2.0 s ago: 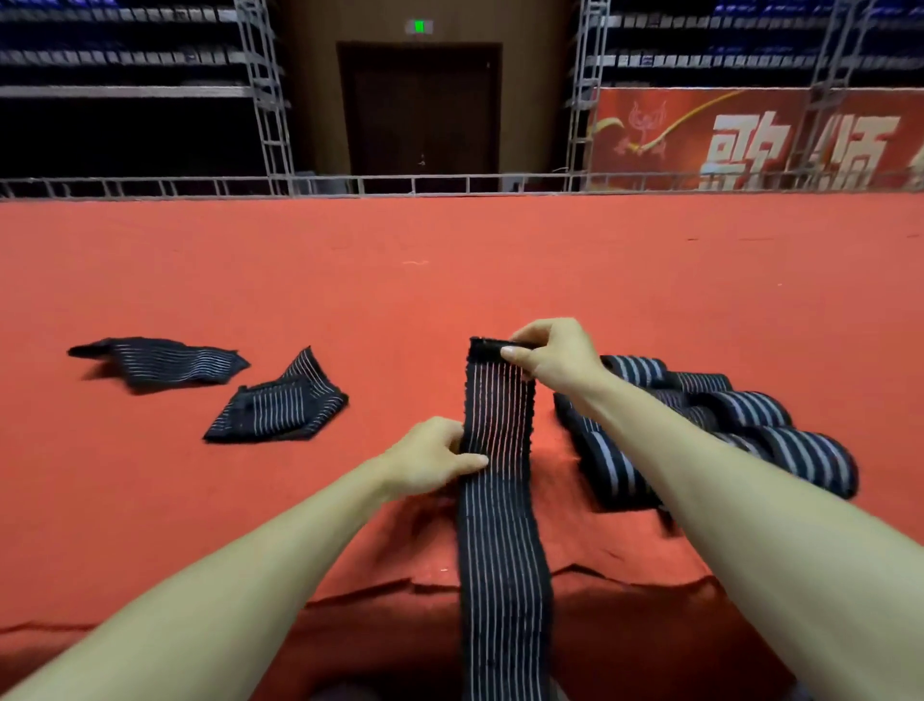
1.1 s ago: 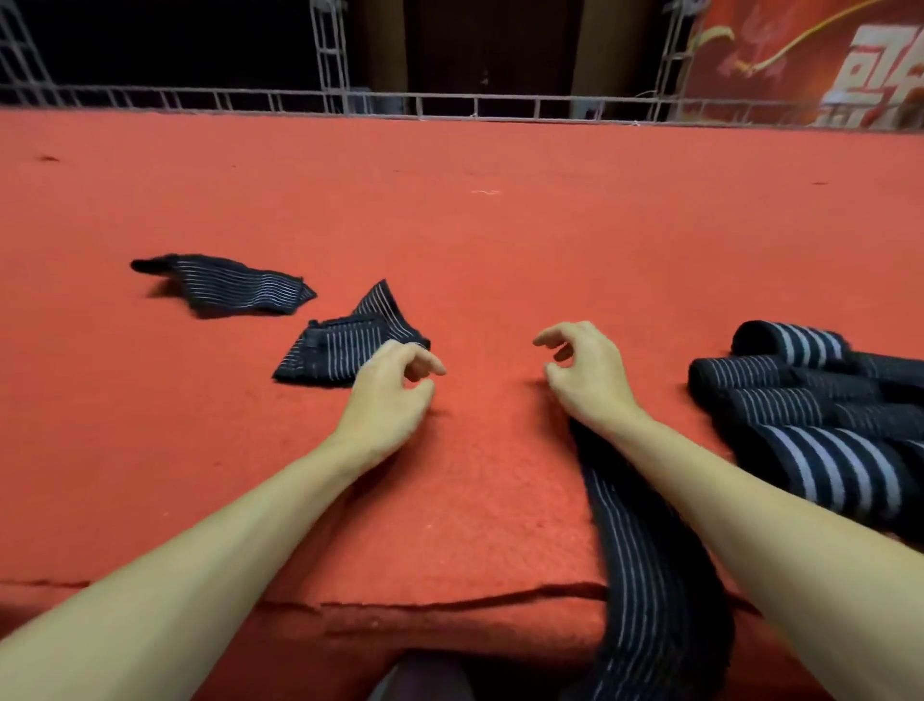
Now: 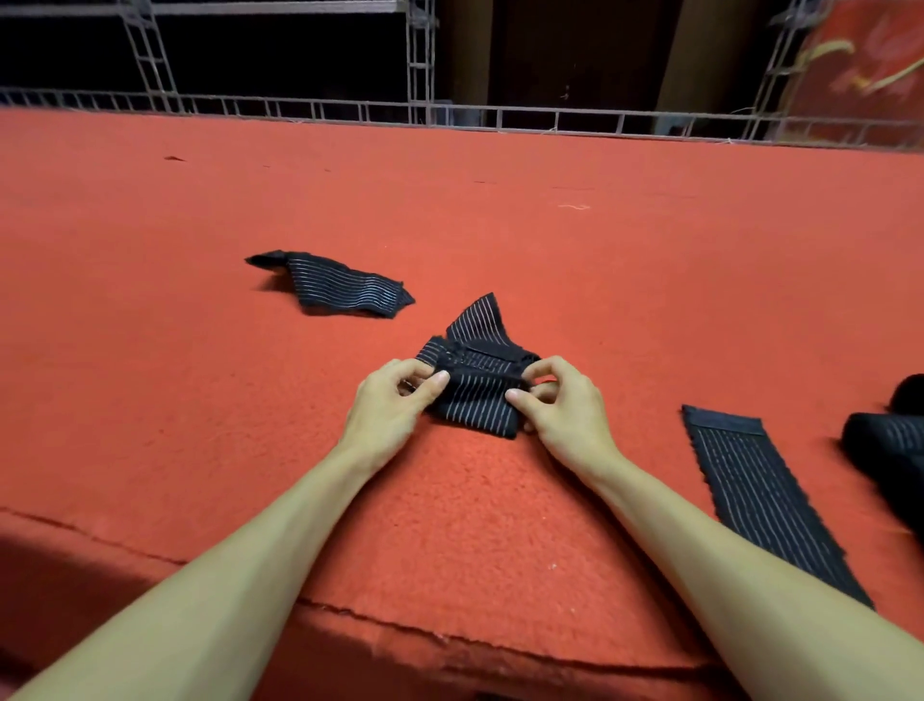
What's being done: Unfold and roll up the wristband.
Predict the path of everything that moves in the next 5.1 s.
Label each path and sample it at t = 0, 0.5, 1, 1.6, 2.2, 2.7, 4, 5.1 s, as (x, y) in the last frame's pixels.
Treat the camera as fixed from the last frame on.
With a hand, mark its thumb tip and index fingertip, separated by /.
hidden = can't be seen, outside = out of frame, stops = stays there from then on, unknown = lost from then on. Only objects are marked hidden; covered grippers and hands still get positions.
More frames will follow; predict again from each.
black pinstriped wristband: (478, 390) (490, 382) (493, 372) (580, 439) (783, 443) (793, 462) (827, 599) (642, 603)
black pinstriped wristband: (481, 325) (481, 325) (481, 325) (481, 325) (481, 325) (499, 380) (522, 443) (522, 443)
left hand: (446, 373)/(443, 386) (408, 365)/(407, 387) (343, 355)/(348, 371) (502, 322)/(505, 337) (695, 458)/(693, 401) (469, 424)/(505, 404) (801, 488)/(825, 478) (632, 462)/(622, 455)
right hand: (508, 394)/(520, 386) (547, 384)/(557, 386) (615, 373)/(606, 384) (646, 369)/(639, 390) (908, 225)/(876, 250) outside/(904, 298) (917, 276)/outside (711, 395)/(702, 392)

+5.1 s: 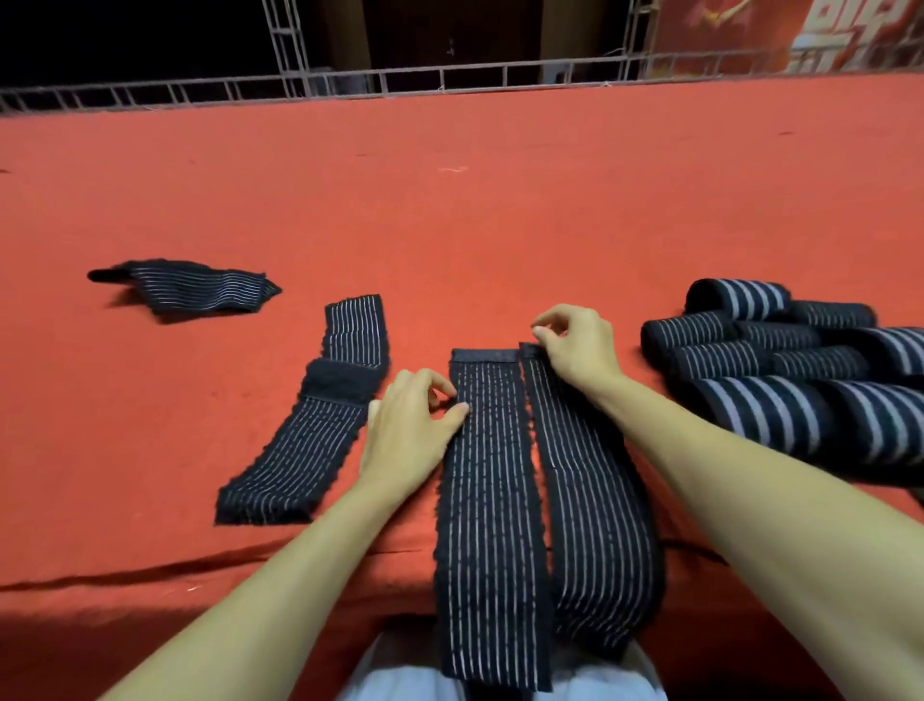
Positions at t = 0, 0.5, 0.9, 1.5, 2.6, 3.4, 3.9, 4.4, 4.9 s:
black pinstriped wristband: (595, 491) (595, 491) (582, 496) (607, 501) (492, 487) (493, 491) (520, 572) (503, 509) (488, 493)
black pinstriped wristband: (491, 513) (484, 552) (484, 552) (484, 552) hidden hidden hidden hidden hidden
left hand: (466, 399)/(456, 395) (554, 411)/(551, 415) (548, 411)/(537, 386) (573, 395)/(572, 406) (458, 350)/(460, 350) (475, 359)/(478, 351) (507, 306)/(500, 332) (493, 316)/(502, 316) (467, 368)/(476, 356)
right hand: (538, 328)/(533, 327) (590, 343)/(580, 323) (577, 342)/(573, 349) (575, 265)/(591, 288) (495, 349)/(506, 347) (502, 365)/(506, 360) (549, 328)/(558, 319) (528, 310)/(529, 327) (499, 346)/(488, 370)

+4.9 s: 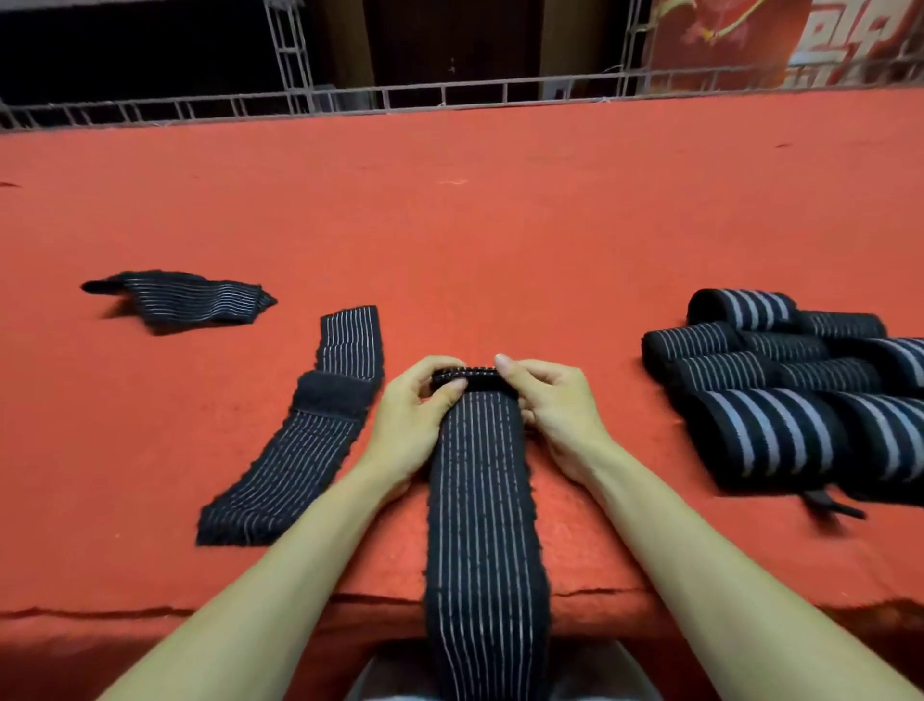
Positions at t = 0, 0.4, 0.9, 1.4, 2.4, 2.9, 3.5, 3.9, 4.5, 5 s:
black pinstriped wristband: (484, 513) (485, 518) (487, 514) (486, 513) (484, 505) (484, 500) (482, 510) (481, 506) (484, 491) (484, 469)
left hand: (462, 382)/(471, 370) (476, 384)/(475, 367) (466, 372)/(474, 381) (463, 388)/(471, 386) (490, 390)/(477, 370) (450, 365)/(468, 370) (457, 391)/(454, 353) (464, 367)/(471, 354) (458, 379)/(462, 363) (429, 360)/(438, 354)
right hand: (495, 359)/(484, 384) (498, 378)/(489, 371) (491, 394)/(493, 378) (486, 384)/(484, 384) (490, 383)/(486, 375) (487, 411)/(486, 388) (473, 366)/(475, 401) (481, 400)/(486, 375) (495, 359)/(480, 369) (472, 414)/(481, 365)

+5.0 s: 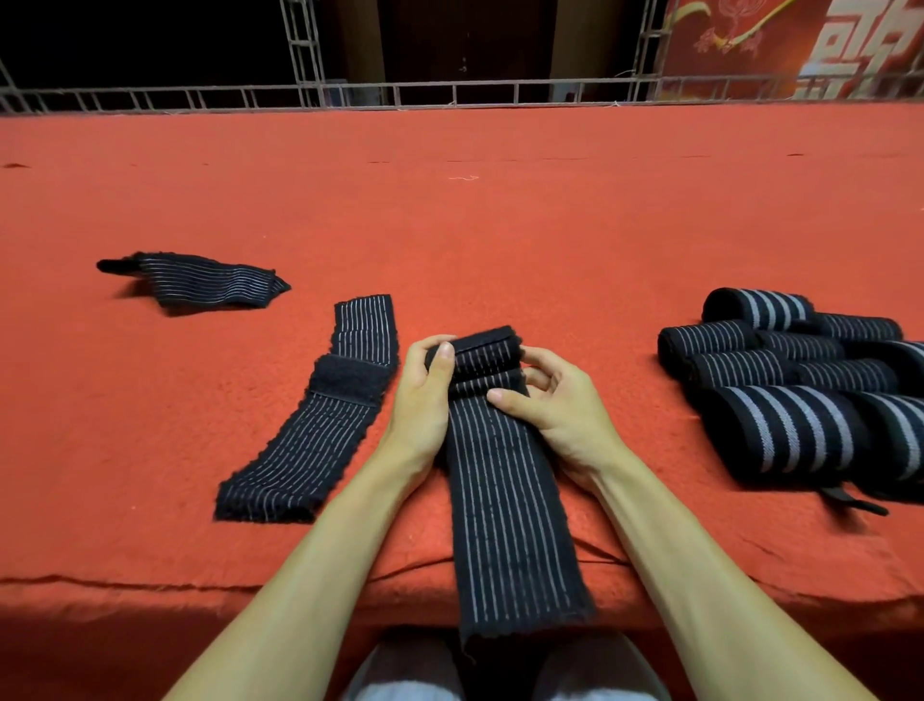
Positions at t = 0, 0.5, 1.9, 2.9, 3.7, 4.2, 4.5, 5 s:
black pinstriped wristband: (500, 455) (500, 447) (496, 412) (496, 381) (543, 332) (672, 285) (690, 310) (685, 314)
left hand: (447, 346)/(456, 340) (475, 383)/(477, 357) (483, 378)/(486, 355) (483, 392)/(491, 352) (519, 346)/(508, 311) (649, 303)/(638, 280) (680, 324)/(655, 308) (505, 321)/(522, 302)
right hand: (489, 400)/(499, 352) (516, 346)/(489, 362) (508, 354)/(501, 356) (523, 341)/(508, 350) (557, 323)/(548, 305) (733, 276)/(721, 252) (730, 298)/(715, 276) (612, 318)/(591, 299)

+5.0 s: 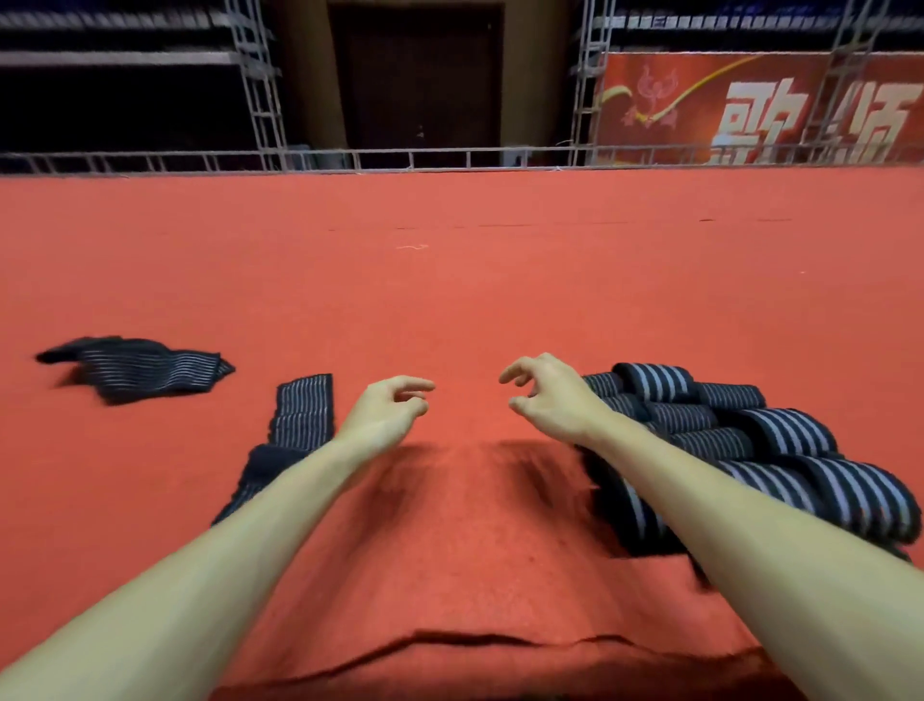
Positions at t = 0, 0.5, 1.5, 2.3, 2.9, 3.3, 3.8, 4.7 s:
black pinstriped wristband: (289, 441) (282, 488) (236, 510) (411, 478) (492, 597) (477, 568) (492, 578) hidden
black pinstriped wristband: (141, 369) (141, 369) (141, 369) (141, 369) (141, 369) (141, 369) (141, 369) (173, 368)
left hand: (422, 409)/(438, 389) (212, 497)/(230, 495) (178, 589)/(170, 576) (352, 470)/(392, 456) (460, 495)/(486, 483) (447, 492)/(436, 515) (437, 496)/(434, 488) (138, 440)/(149, 446)
right hand: (516, 402)/(500, 384) (295, 490)/(313, 506) (213, 645)/(208, 578) (364, 212)/(349, 247) (519, 326)/(519, 337) (484, 401)/(487, 394) (494, 430)/(488, 414) (210, 385)/(214, 387)

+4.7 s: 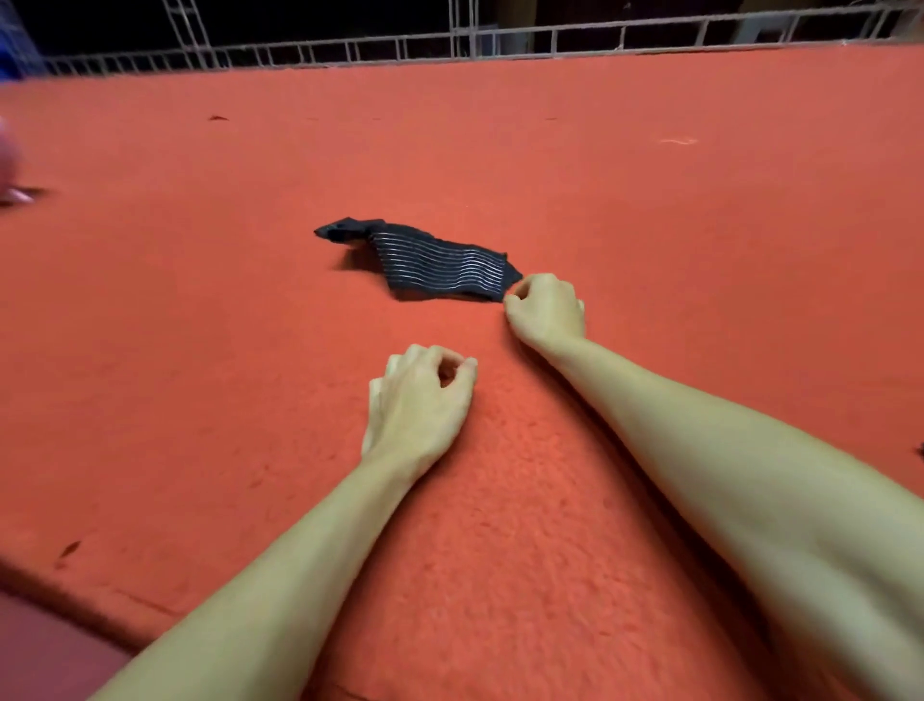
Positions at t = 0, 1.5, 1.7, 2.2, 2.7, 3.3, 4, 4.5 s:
black pinstriped wristband: (433, 266) outside (905, 647) (799, 600) (841, 573) hidden hidden outside
left hand: (466, 356)/(467, 363) (731, 522)/(724, 477) (691, 515)/(682, 470) (628, 438)/(632, 452) (685, 379)/(692, 399) unknown
right hand: (513, 295)/(510, 298) outside (894, 559)/(918, 593) (719, 518)/(741, 445) (759, 550)/(760, 429) unknown

